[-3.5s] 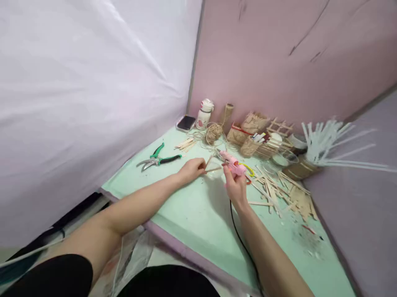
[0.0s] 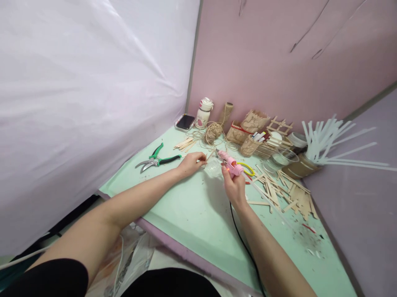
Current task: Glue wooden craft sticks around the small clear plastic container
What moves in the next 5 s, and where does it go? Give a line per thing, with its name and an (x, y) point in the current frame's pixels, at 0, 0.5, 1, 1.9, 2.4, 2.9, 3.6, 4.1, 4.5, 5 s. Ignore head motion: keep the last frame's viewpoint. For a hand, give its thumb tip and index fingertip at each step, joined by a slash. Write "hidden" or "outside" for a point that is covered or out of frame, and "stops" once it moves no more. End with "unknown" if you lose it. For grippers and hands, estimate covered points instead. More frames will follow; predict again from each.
pink hot glue gun: (231, 165) (232, 164) (239, 175) (251, 197) stops
small clear plastic container: (213, 167) (213, 167) (213, 167) (213, 167) (213, 168) (219, 172) (221, 176) stops
wooden craft stick: (208, 158) (210, 156) (210, 157) (211, 161) (215, 167) (221, 174) (223, 181) (222, 178) stops
left hand: (205, 162)/(205, 162) (206, 162)/(206, 163) (207, 163)/(207, 163) (211, 165)/(210, 165) (213, 167)/(215, 159) (219, 168)/(219, 169) (221, 171)/(220, 174) stops

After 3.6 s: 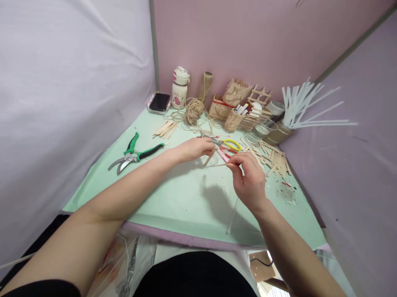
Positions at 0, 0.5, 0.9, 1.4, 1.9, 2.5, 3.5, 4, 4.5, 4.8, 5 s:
wooden craft stick: (218, 165) (213, 161) (212, 160) (211, 160) (210, 160) (210, 160) (211, 160) (211, 160) (211, 158) (213, 154) (213, 154)
right hand: (229, 161)/(228, 166) (222, 153)/(221, 158) (220, 150)/(220, 155) (219, 148)/(219, 153) (219, 148)/(219, 152) (220, 151)/(218, 152) (221, 152)/(225, 143) (213, 162)/(215, 146) stops

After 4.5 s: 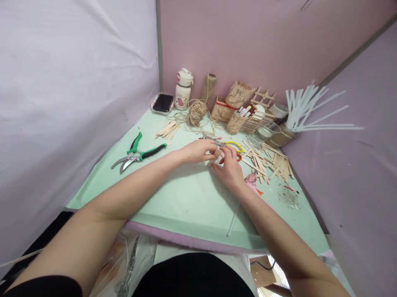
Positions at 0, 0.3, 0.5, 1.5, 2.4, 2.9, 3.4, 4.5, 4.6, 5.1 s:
small clear plastic container: (214, 159) (214, 159) (214, 159) (212, 158) (212, 159) (211, 158) (209, 153) stops
left hand: (216, 157)/(212, 158) (214, 160)/(213, 157) (214, 160)/(213, 158) (218, 157)/(215, 157) (218, 157)/(216, 160) (214, 157)/(216, 156) (209, 162)/(216, 135) (211, 164)/(210, 130) stops
right hand: (215, 163)/(217, 149) (214, 163)/(218, 149) (214, 161)/(219, 148) (222, 153)/(221, 151) (224, 150)/(225, 154) (254, 173)/(248, 177) (235, 171)/(240, 149) (213, 163)/(230, 137) stops

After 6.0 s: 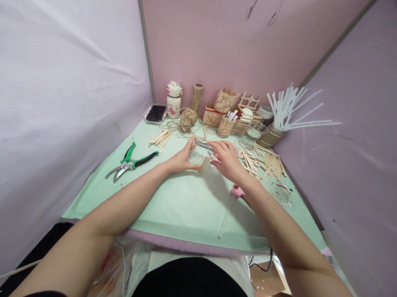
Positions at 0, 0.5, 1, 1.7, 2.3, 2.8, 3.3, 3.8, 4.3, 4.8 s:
small clear plastic container: (200, 159) (201, 160) (202, 161) (202, 162) (203, 162) (206, 163) stops
wooden craft stick: (205, 164) (201, 158) (200, 161) (200, 162) (200, 162) stops
left hand: (201, 171)/(194, 135) (200, 170)/(195, 135) (201, 170)/(200, 138) (202, 164)/(200, 136) (197, 171)/(202, 143) (198, 172)/(199, 145) (192, 146)/(187, 154) (194, 149)/(189, 159) stops
right hand: (213, 160)/(206, 143) (205, 161)/(198, 148) (206, 162)/(198, 149) (205, 163)/(199, 146) (207, 163)/(199, 147) (215, 162)/(212, 144) (259, 151)/(260, 151) (252, 155)/(254, 151) (247, 159)/(249, 156) (252, 153)/(252, 154)

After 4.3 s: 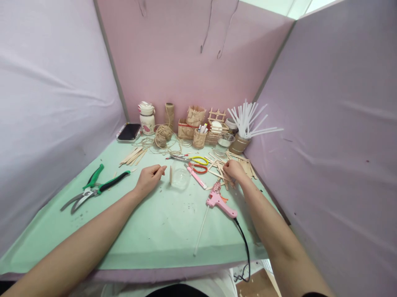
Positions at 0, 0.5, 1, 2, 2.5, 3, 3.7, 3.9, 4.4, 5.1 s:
pink hot glue gun: (218, 200) (218, 200) (218, 200) (218, 200) (218, 200) (218, 200) (216, 198) (217, 199) (221, 199) (192, 213)
wooden craft stick: hidden (228, 160) (193, 187) (167, 179) (165, 180) (135, 175) (149, 167) (152, 169) (154, 168) (163, 177)
left hand: (166, 167)/(163, 176) (163, 165)/(161, 175) (167, 178)/(169, 173) (174, 188)/(174, 185) (169, 186)/(170, 183) (137, 184)/(142, 182) (154, 171)/(153, 167) (159, 176)/(159, 173) (160, 174)/(161, 172) (165, 186)/(169, 183)
right hand: (222, 168)/(224, 165) (224, 163)/(225, 163) (190, 185)/(195, 188) (182, 193)/(181, 197) (173, 197)/(171, 202) (155, 220)/(148, 222) (217, 201)/(223, 192) (216, 204)/(220, 198) (219, 205)/(214, 201) (193, 224)/(184, 219)

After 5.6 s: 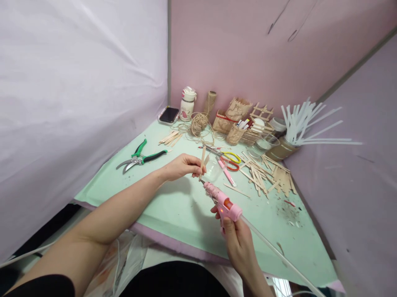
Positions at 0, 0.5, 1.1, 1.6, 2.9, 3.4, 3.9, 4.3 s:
pink hot glue gun: (223, 204) (223, 203) (223, 201) (218, 182) (217, 189) stops
wooden craft stick: (202, 163) (203, 163) (202, 161) (195, 156) (195, 159) stops
left hand: (203, 173)/(205, 173) (203, 174)/(204, 175) (204, 172)/(205, 172) (200, 161)/(201, 160) (200, 160)/(197, 164) (200, 163)/(198, 166) (200, 165)/(199, 168) (199, 162)/(198, 166)
right hand: (224, 213)/(213, 207) (224, 214)/(213, 209) (225, 210)/(214, 206) (220, 187)/(211, 192) (218, 195)/(209, 193) stops

